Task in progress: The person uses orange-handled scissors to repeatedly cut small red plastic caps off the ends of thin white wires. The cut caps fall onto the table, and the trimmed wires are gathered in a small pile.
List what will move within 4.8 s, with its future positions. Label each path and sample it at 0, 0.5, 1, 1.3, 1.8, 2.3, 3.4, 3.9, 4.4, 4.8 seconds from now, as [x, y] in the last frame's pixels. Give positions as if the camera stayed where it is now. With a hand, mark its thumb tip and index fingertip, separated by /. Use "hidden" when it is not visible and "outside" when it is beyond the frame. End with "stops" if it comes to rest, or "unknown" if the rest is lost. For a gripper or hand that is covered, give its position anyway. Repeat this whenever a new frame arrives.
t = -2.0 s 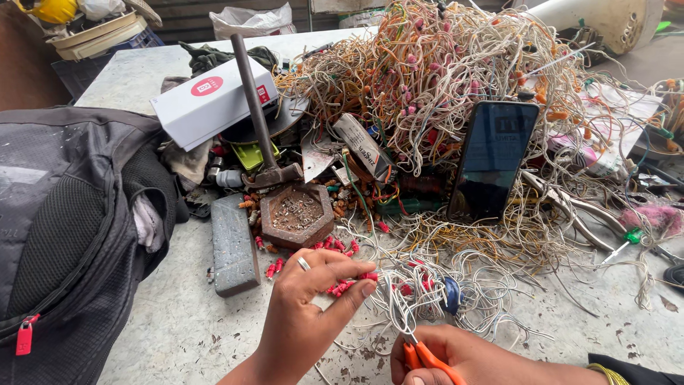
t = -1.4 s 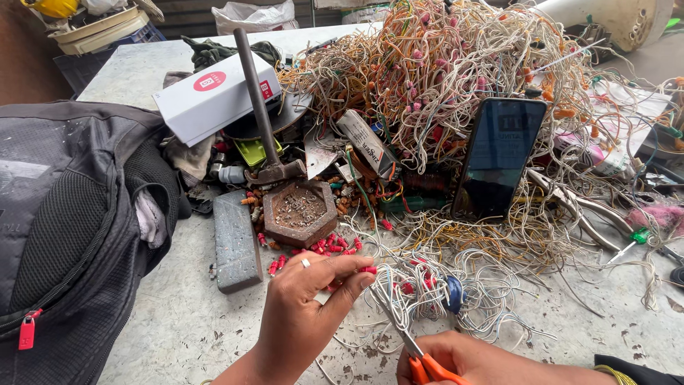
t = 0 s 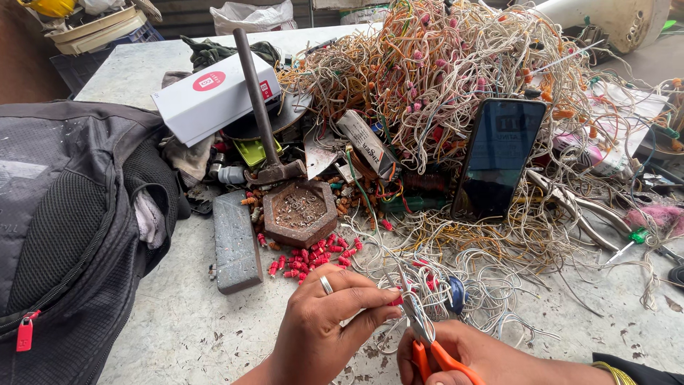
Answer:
orange-handled scissors: [424, 338] [422, 340] [421, 347] [423, 345] [420, 342] [423, 341] hidden [529, 333] [437, 334] [435, 335]
white wire bundle with blue piece: [430, 291] [426, 292] [428, 292] [428, 291] [428, 291] [425, 292] [430, 296] [424, 304] [412, 299] [410, 295]
small red plastic cap: [395, 301] [372, 276] [387, 299] [392, 305] [388, 300] [340, 257] hidden hidden hidden hidden
left hand: [395, 313]/[393, 293] [375, 285]/[372, 274] [390, 310]/[382, 299] [395, 315]/[385, 300] [393, 312]/[382, 301] [341, 266]/[337, 257] [394, 322]/[408, 305] [390, 290]/[392, 276] [382, 286]/[381, 274] [384, 288]/[383, 280]
right hand: [436, 378]/[417, 380] outside/[415, 373] outside/[418, 365] outside/[419, 369] outside/[423, 373] outside/[404, 369] outside/[451, 382] [515, 382]/[501, 319] [456, 363]/[432, 381] [448, 360]/outside

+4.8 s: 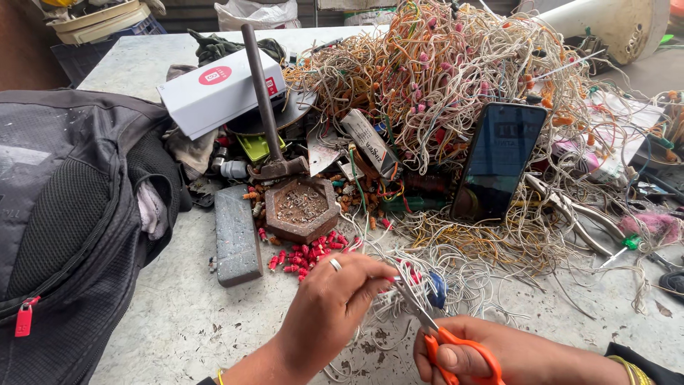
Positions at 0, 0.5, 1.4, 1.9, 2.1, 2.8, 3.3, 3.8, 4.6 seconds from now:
orange-handled scissors: [435, 329] [439, 334] [427, 339] [438, 336] [441, 348] [430, 339] [432, 338] [482, 305] [461, 320]
white wire bundle with blue piece: [411, 290] [424, 300] [422, 304] [419, 305] [419, 306] [431, 307] [424, 306] [409, 306] [419, 310]
small red plastic cap: [394, 279] hidden hidden [396, 281] [389, 276] [415, 303] [401, 292] hidden hidden
left hand: [386, 282]/[385, 275] [402, 307]/[410, 295] [393, 313]/[407, 299] [388, 291]/[390, 282] [382, 283]/[382, 274] [407, 315]/[404, 305] [395, 302]/[391, 297] [349, 269]/[354, 251] [407, 336]/[409, 287]
right hand: [449, 353]/[433, 380] [466, 361]/outside [423, 373]/[424, 367] [473, 372]/[430, 379] [451, 376]/outside [423, 380]/[414, 367] [431, 384]/[438, 379] [494, 356]/[456, 350] [429, 348]/[424, 280]

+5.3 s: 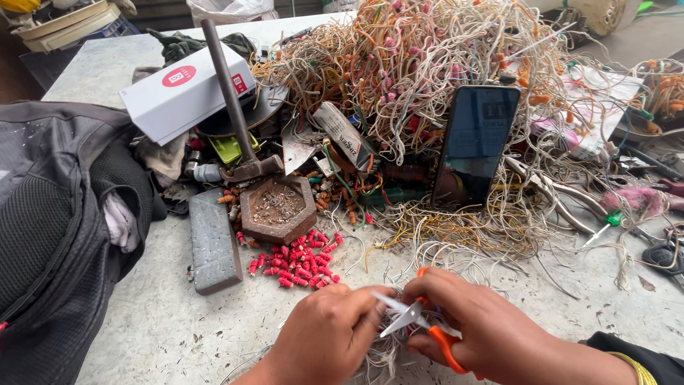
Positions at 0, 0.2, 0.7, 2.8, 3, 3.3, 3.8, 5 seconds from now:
orange-handled scissors: [423, 321] [423, 326] [422, 325] hidden hidden [409, 335] [417, 339] [415, 339]
white wire bundle with blue piece: [398, 326] [399, 330] [395, 328] [395, 304] [396, 305] [396, 306] [411, 294] [413, 291]
small red plastic cap: hidden hidden hidden [357, 274] [359, 275] [372, 284] [391, 308] [392, 304]
left hand: [378, 314]/[387, 294] [378, 312]/[386, 300] [377, 331]/[383, 317] [353, 281]/[353, 266] [357, 285]/[355, 269] [367, 294]/[366, 280] [390, 319]/[386, 301] [385, 311]/[381, 297]

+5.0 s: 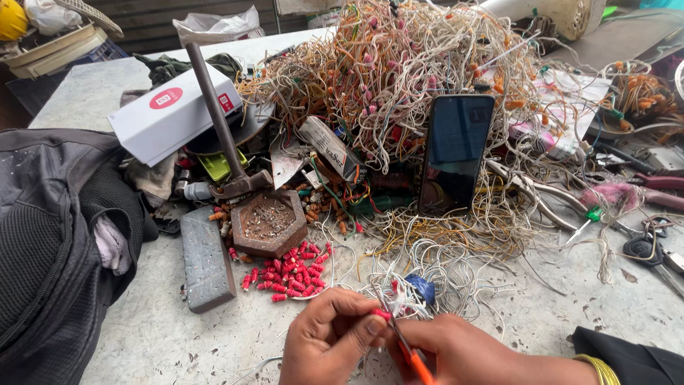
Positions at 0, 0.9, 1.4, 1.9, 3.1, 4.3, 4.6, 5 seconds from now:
orange-handled scissors: [406, 348] [397, 344] [402, 339] [405, 340] [479, 271] [454, 305] [458, 308] [451, 334]
white wire bundle with blue piece: [401, 299] [399, 299] [400, 300] [402, 300] [391, 301] [383, 307] [379, 298] [399, 318]
left hand: [374, 321]/[370, 308] [367, 324]/[358, 313] [376, 330]/[365, 318] [373, 326]/[364, 315] [389, 349]/[402, 311] [383, 322]/[381, 298] [382, 319]/[379, 300] [381, 310]/[380, 293]
right hand: outside/[417, 361] outside/[387, 376] outside/[384, 373] outside/[412, 374] [453, 318]/[425, 269] [438, 371]/[403, 294] [436, 381]/[408, 291] outside/[404, 297]

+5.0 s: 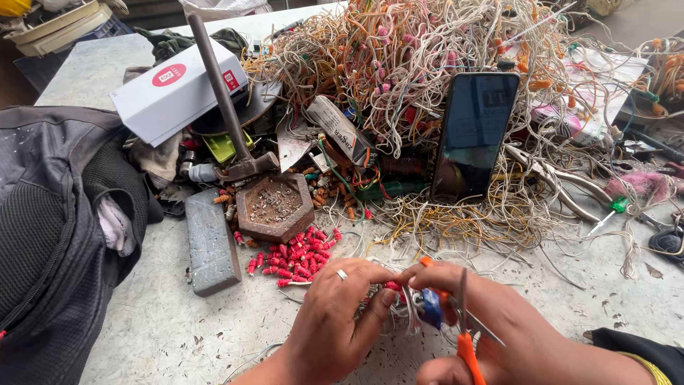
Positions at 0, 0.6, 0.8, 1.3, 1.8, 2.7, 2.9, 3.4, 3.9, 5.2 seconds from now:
orange-handled scissors: [463, 323] [434, 326] [433, 313] [405, 345] [418, 328] [418, 342] [421, 344] [419, 333] [416, 347] [435, 297]
white wire bundle with blue piece: [408, 305] [412, 310] [413, 309] [412, 305] [406, 292] [412, 293] [411, 291] [412, 287] [408, 300] [381, 284]
small red plastic cap: [392, 287] [371, 275] [368, 276] [371, 275] [358, 262] [389, 306] [396, 315] [396, 312] [364, 274] [322, 259]
left hand: [390, 296]/[390, 279] [368, 280]/[375, 272] [364, 280]/[368, 272] [363, 280]/[370, 268] [351, 267]/[355, 256] [390, 317]/[380, 306] [396, 331]/[387, 315] [396, 324]/[390, 309] [360, 281]/[355, 272] [324, 266]/[315, 260]
right hand: [429, 384]/[414, 284] [431, 347]/[416, 298] [426, 339]/[420, 287] [408, 382]/[397, 378] [416, 370]/[413, 367] [414, 384]/[412, 360] [418, 382]/[410, 357] [414, 375]/[429, 357] outside [442, 330]/[425, 339]

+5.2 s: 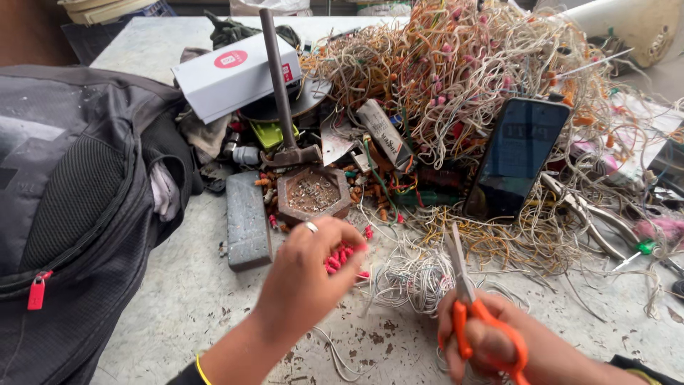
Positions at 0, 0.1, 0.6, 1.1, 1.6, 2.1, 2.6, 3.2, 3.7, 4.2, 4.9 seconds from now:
orange-handled scissors: [468, 301] [478, 293] [529, 254] [526, 256] [520, 257] [516, 262] [513, 269] [513, 299] [499, 296] [503, 289] [443, 337]
white wire bundle with blue piece: [415, 280] [415, 280] [441, 295] [436, 287] [433, 286] [433, 290] [434, 287] [441, 296] [442, 294] [445, 294] [448, 292]
small red plastic cap: hidden hidden hidden hidden hidden hidden hidden hidden [412, 284] [420, 289] [401, 266]
left hand: [362, 255]/[355, 248] [349, 247]/[352, 231] [406, 317]/[422, 285] [402, 282]/[410, 268] [393, 289]/[392, 290] [386, 281]/[377, 264] [398, 275]/[389, 261] [409, 283]/[405, 269] [399, 287]/[416, 266] [419, 304]/[421, 276] [402, 280]/[410, 261]
right hand: [476, 331]/[451, 341] [493, 304]/[457, 323] [539, 256]/[474, 248] [516, 272]/[466, 244] [509, 276]/[464, 247] [501, 287]/[460, 247] [490, 307]/[458, 251] [501, 360]/[454, 279] [488, 358]/[450, 282] [489, 343]/[453, 276] [459, 375]/[424, 368]

